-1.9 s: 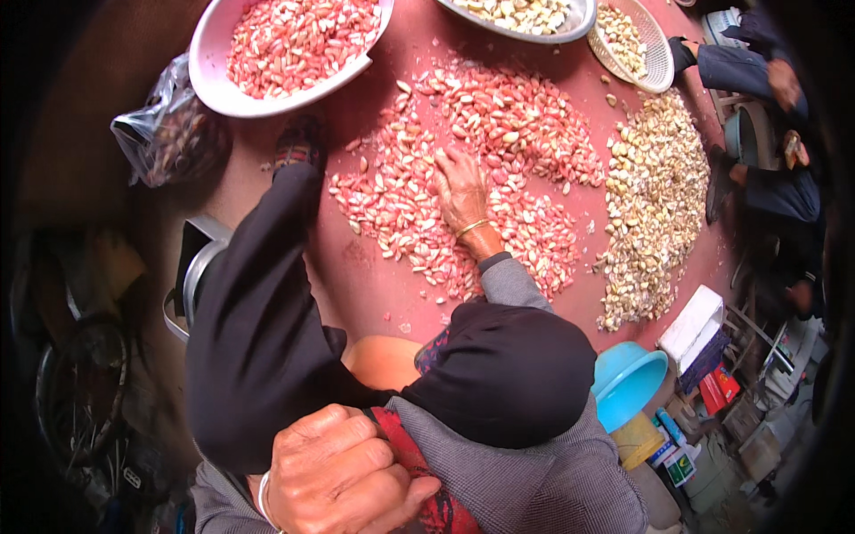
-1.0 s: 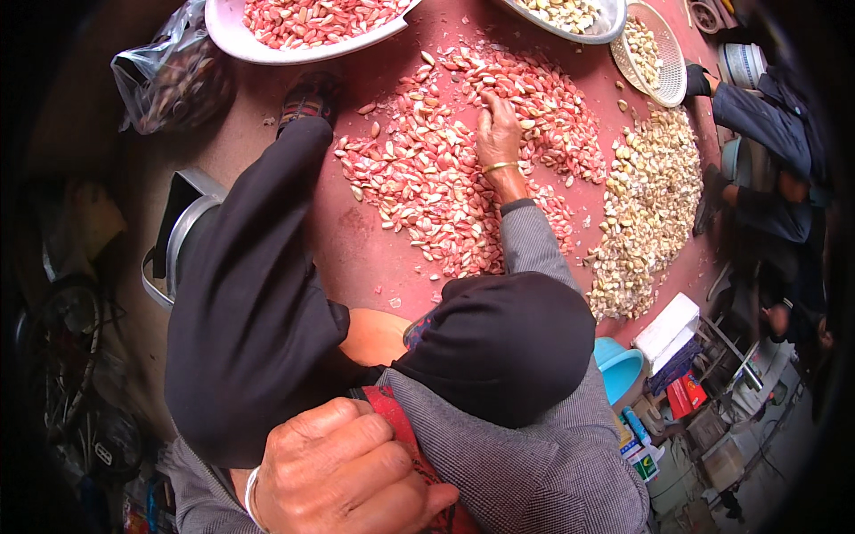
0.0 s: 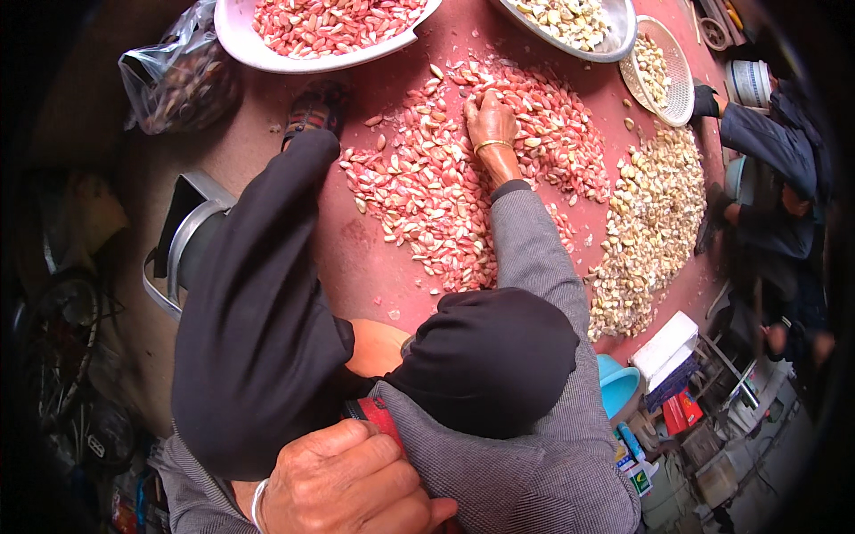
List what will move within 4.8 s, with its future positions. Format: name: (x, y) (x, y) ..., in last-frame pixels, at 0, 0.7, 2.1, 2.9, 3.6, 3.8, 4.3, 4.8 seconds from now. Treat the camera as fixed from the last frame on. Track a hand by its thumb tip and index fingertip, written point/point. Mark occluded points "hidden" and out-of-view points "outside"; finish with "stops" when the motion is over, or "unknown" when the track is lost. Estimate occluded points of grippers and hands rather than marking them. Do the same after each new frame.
right hand: (468, 102)/(481, 102) (463, 104)/(473, 103) (485, 173)/(485, 152) (496, 184)/(492, 158) (491, 163)/(489, 143) (485, 178)/(479, 163) (478, 145)/(485, 138) (483, 156)/(489, 153)

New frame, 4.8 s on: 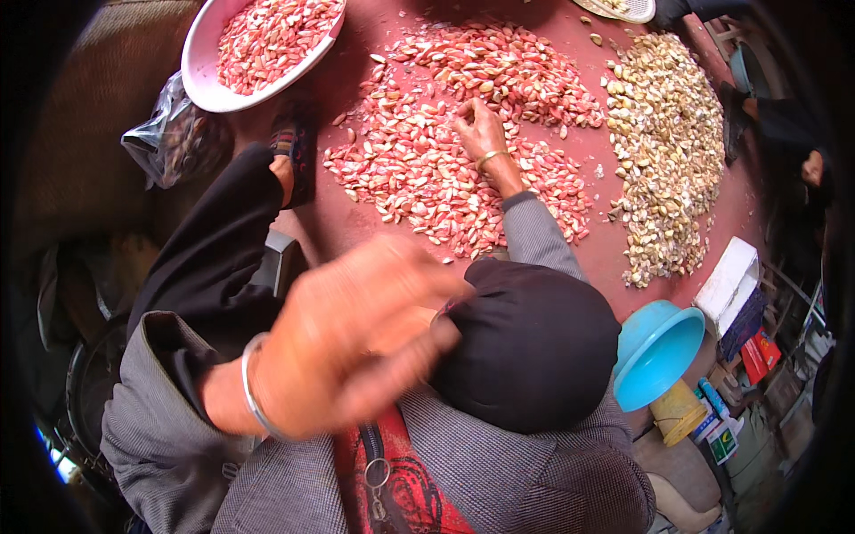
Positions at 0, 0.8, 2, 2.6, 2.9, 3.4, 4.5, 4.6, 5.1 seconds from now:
left hand: (439, 324)/(455, 290) (389, 241)/(406, 255) (428, 254)/(439, 267) (433, 256)/(444, 269) (434, 255)/(445, 268) (430, 249)/(442, 262) (421, 232)/(441, 246) stops
right hand: (453, 118)/(459, 113) (446, 166)/(442, 161) (512, 136)/(510, 129) (500, 139)/(500, 131) (497, 137)/(500, 132) (499, 154)/(492, 148) (500, 144)/(494, 133) (500, 130)/(492, 113) (521, 144)/(514, 138)

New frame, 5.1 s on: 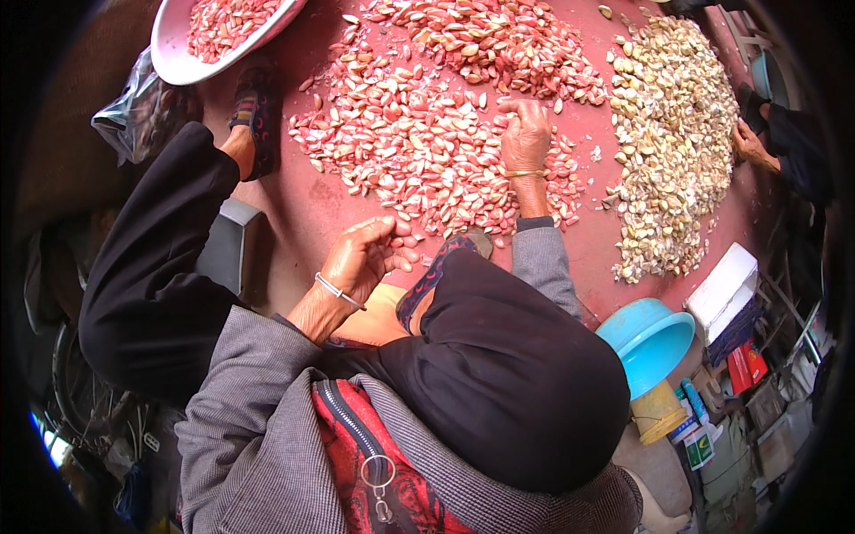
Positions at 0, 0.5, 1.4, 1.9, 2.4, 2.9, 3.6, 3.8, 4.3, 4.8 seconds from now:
right hand: (509, 116)/(501, 109) (481, 116)/(471, 103) (507, 106)/(499, 90) (510, 101)/(501, 86) (500, 96)/(495, 80) (520, 107)/(513, 101) (531, 138)/(520, 133) (536, 131)/(527, 124) (530, 106)/(518, 87) (525, 105)/(525, 98)

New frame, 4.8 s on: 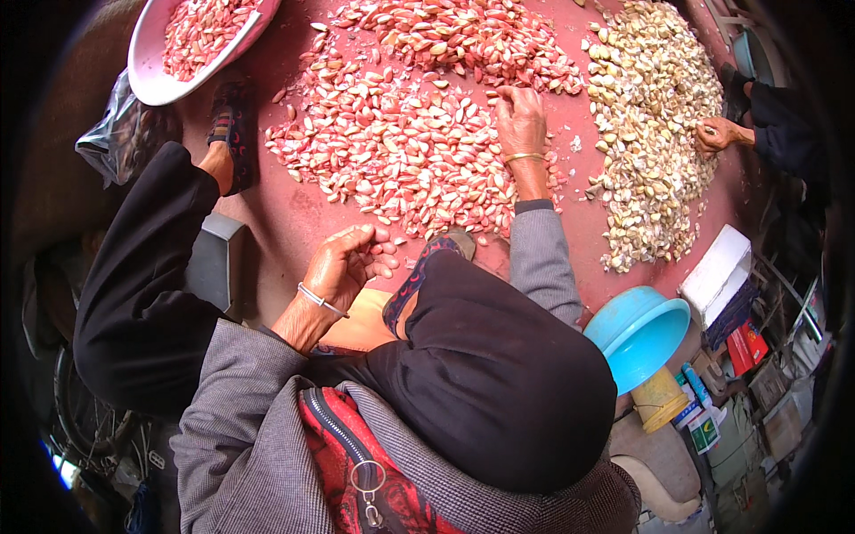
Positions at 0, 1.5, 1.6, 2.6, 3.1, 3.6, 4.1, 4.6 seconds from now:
left hand: (364, 225)/(383, 238) (372, 179)/(397, 187) (375, 182)/(399, 197) unknown
right hand: (500, 100)/(500, 93) (410, 200)/(406, 188) (453, 150)/(449, 140) (507, 88)/(514, 83) (498, 90)/(507, 91) (516, 91)/(512, 86) (493, 83)/(502, 86) (480, 115)/(480, 111)

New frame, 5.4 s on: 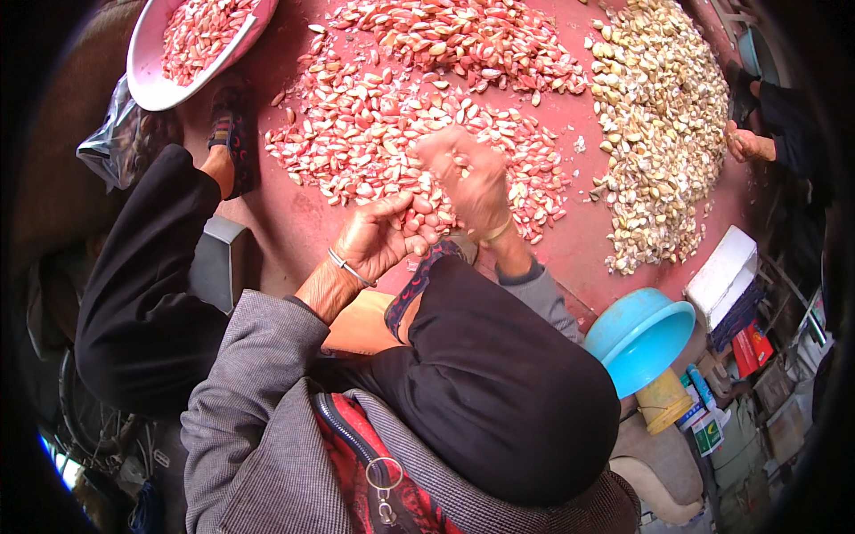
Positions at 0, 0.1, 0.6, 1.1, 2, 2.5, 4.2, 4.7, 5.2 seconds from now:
right hand: (424, 161)/(428, 156) (471, 102)/(472, 95) (485, 89)/(491, 82) (488, 96)/(484, 87) (523, 114)/(512, 107) (511, 108)/(499, 94) (535, 99)/(534, 90) (517, 105)/(522, 102) (518, 99)/(526, 97)

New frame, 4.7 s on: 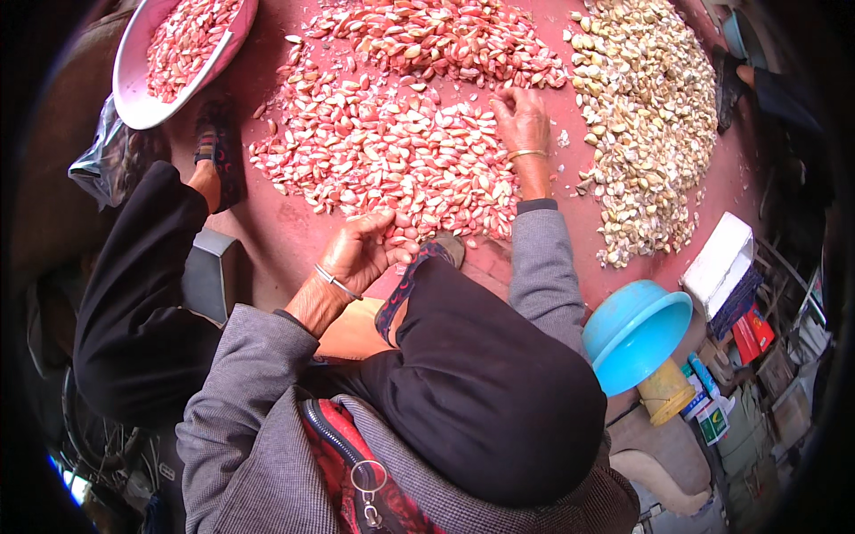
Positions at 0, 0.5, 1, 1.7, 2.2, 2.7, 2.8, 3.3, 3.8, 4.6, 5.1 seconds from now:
right hand: (498, 102)/(503, 100) (499, 96)/(507, 94) (494, 107)/(493, 105) (521, 91)/(518, 71) (553, 124)/(542, 109) (544, 132)/(538, 126) (544, 124)/(542, 117) (520, 110)/(526, 106) (530, 118)/(535, 110) (507, 152)/(503, 148) (420, 217)/(410, 214)

